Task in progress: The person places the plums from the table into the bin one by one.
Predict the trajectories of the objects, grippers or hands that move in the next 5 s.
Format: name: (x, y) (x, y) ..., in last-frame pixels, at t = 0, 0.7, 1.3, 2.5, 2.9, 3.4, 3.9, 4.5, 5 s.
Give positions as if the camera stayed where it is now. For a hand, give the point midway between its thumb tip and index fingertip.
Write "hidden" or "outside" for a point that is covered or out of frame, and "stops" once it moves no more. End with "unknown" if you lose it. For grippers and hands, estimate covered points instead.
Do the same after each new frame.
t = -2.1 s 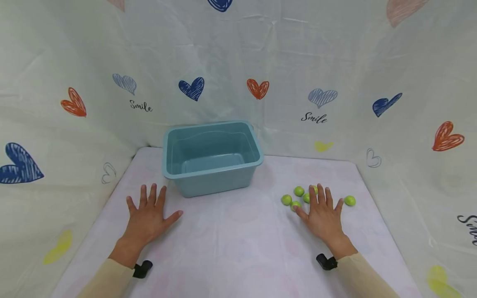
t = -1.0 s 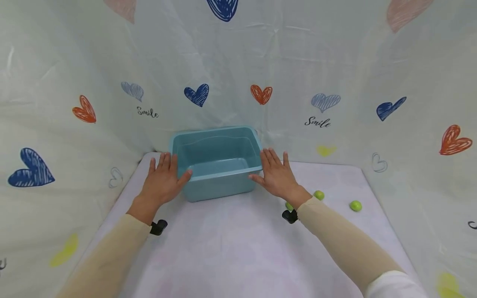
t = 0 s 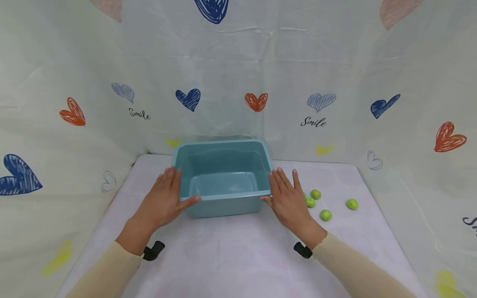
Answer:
blue plastic bin: (223, 179) (226, 196) (224, 202) stops
green plum: (352, 204) (352, 204) (352, 204) (352, 204) (352, 204) (351, 201) (348, 190) (318, 172) (263, 170)
left hand: (183, 186) (177, 201) (174, 207) (176, 206) unknown
right hand: (264, 186) (271, 212) (270, 221) (358, 200) (358, 204) (356, 205) (353, 195) (323, 175) (265, 171)

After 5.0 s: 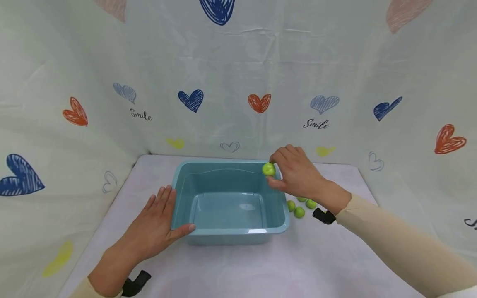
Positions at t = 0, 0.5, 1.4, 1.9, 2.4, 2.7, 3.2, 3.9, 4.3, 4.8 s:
green plum: (268, 170) (216, 184) (219, 191) (220, 190) (220, 191) (215, 218) stops
right hand: (269, 172) (217, 185) (218, 194) (218, 193) (219, 193) (219, 193) (240, 156) (318, 192) (330, 214) (330, 220)

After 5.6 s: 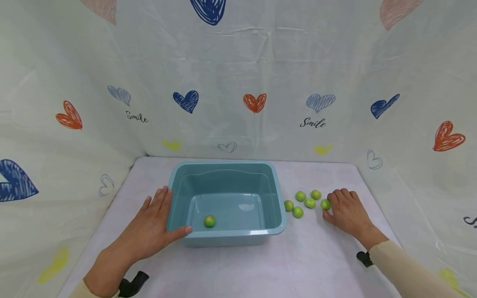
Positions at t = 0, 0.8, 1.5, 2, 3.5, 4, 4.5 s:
green plum: (326, 204) (306, 171) (228, 168) (218, 184) (219, 191) (211, 212) (211, 212)
right hand: (329, 208) (308, 174) (229, 170) (218, 187) (219, 191) (219, 189) (248, 160)

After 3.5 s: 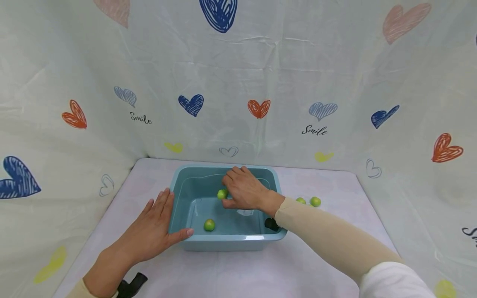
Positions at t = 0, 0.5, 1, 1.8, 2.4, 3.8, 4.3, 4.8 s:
green plum: (222, 195) (213, 215) stops
green plum: (315, 202) (315, 202) (315, 202) (315, 202) (315, 201) (309, 181) (283, 173) (247, 178)
right hand: (221, 194) (222, 193) (252, 164) (317, 194) (319, 205) (310, 184) (281, 176) (243, 180)

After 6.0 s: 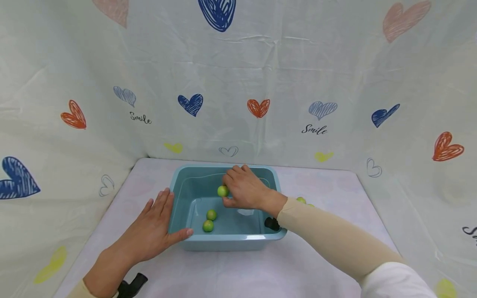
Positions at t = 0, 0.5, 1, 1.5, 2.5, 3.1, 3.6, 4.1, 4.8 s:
green plum: (223, 191) (223, 192) (244, 229) stops
green plum: hidden hidden hidden hidden hidden (310, 209) (314, 205) (313, 202) (300, 181)
right hand: (223, 194) (223, 194) (222, 192) (228, 178) (307, 200) (311, 210) (315, 207) (315, 204) (301, 184)

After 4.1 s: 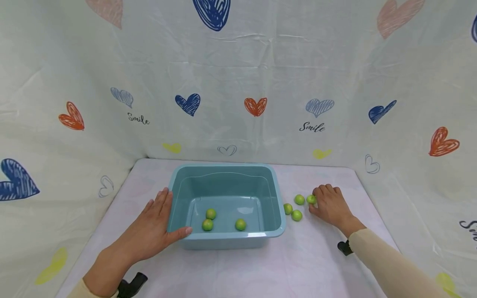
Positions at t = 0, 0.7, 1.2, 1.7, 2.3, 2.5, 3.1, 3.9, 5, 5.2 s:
green plum: (312, 199) (298, 178) (271, 173) (245, 189) (238, 197) (238, 197) (239, 209) stops
right hand: (313, 202) (299, 181) (272, 175) (246, 191) (237, 200) (237, 200) (238, 196) (254, 182) (302, 200) (300, 201)

